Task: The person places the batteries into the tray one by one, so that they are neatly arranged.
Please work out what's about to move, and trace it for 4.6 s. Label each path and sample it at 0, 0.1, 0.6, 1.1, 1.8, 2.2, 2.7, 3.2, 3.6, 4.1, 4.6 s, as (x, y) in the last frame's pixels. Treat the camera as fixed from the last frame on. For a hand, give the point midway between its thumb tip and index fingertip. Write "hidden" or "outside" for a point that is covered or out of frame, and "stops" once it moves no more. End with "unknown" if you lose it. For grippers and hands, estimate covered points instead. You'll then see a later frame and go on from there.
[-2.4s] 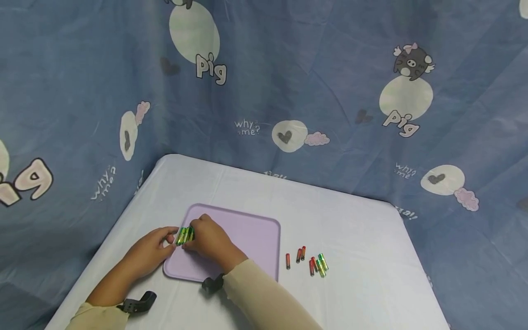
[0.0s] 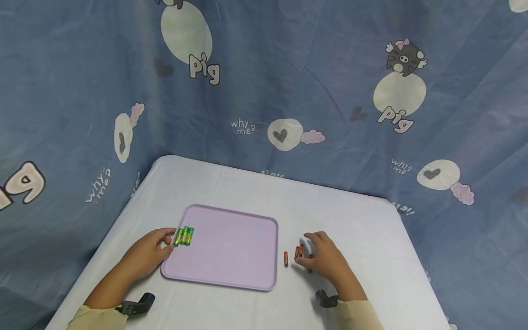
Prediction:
green and gold battery: (321, 259) (321, 259) (321, 259) (323, 264) (324, 264) (328, 263) (314, 251) (292, 238) (270, 232) (251, 231) (238, 230)
right hand: (292, 246) (295, 248) (300, 258) (309, 263) (312, 264) (314, 261) (301, 249) (279, 236) (259, 230) (240, 230) (227, 230)

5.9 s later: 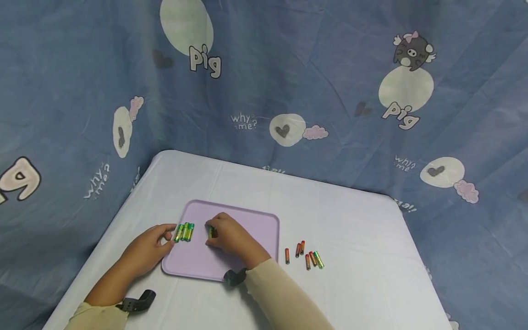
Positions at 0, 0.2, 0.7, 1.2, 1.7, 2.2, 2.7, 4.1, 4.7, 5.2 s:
green and gold battery: (210, 232) (207, 233) (197, 233) stops
right hand: (200, 234) (197, 234) (187, 233) (184, 232) (184, 231) (197, 231) (230, 235) (304, 255) (304, 260) (306, 261)

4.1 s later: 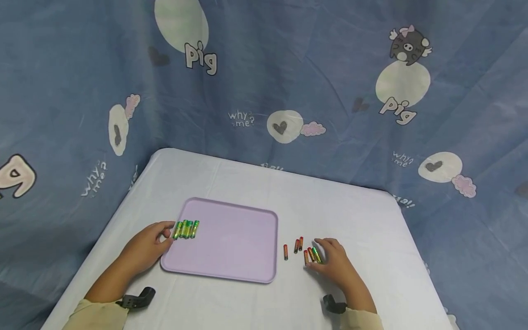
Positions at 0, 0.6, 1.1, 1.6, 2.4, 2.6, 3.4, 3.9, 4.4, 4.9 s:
green and gold battery: (317, 255) (316, 257) (316, 258) (315, 258) (309, 247) (306, 245) (278, 232) (257, 227) (240, 228) (230, 233)
right hand: (302, 251) (303, 256) (304, 257) (304, 258) (298, 247) (295, 244) (267, 231) (246, 228) (230, 230) (220, 236)

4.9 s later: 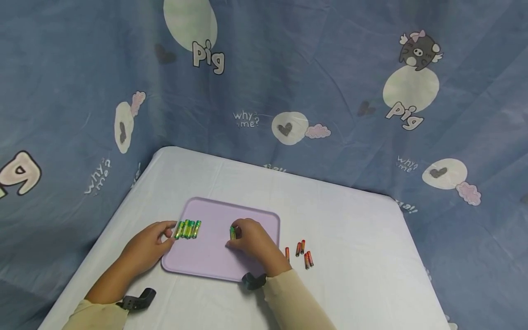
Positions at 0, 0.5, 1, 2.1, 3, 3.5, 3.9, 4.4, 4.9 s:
green and gold battery: (233, 234) (228, 230) (220, 229) (206, 227) (200, 227) stops
right hand: (222, 237) (218, 235) (209, 232) (193, 231) (189, 232) (193, 228) (211, 225) (245, 231) (278, 235)

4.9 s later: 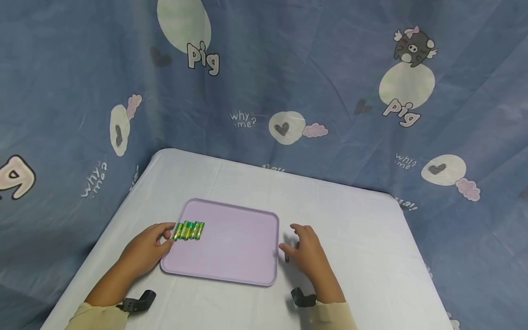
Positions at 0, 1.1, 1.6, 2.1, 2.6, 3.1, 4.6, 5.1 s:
red and black battery: (310, 257) (310, 257) (310, 257) (310, 259) (311, 258) (312, 257) (282, 234) (262, 232)
right hand: (277, 234) (292, 246) (297, 254) (300, 258) (300, 257) (301, 258) (273, 234) (254, 233)

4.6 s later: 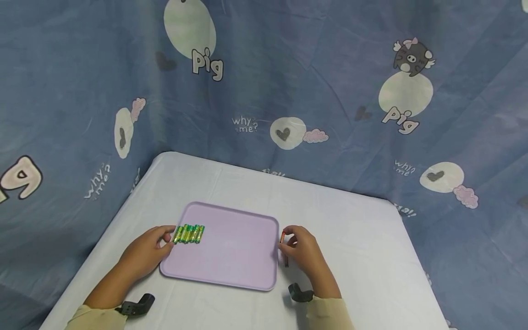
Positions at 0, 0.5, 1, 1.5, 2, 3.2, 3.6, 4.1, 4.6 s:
red and black battery: (282, 238) (262, 236) (247, 235) (235, 237) (227, 237) (205, 235) stops
right hand: (273, 238) (254, 237) (238, 237) (227, 241) (219, 240) (197, 238) (195, 236) (193, 236) (207, 236)

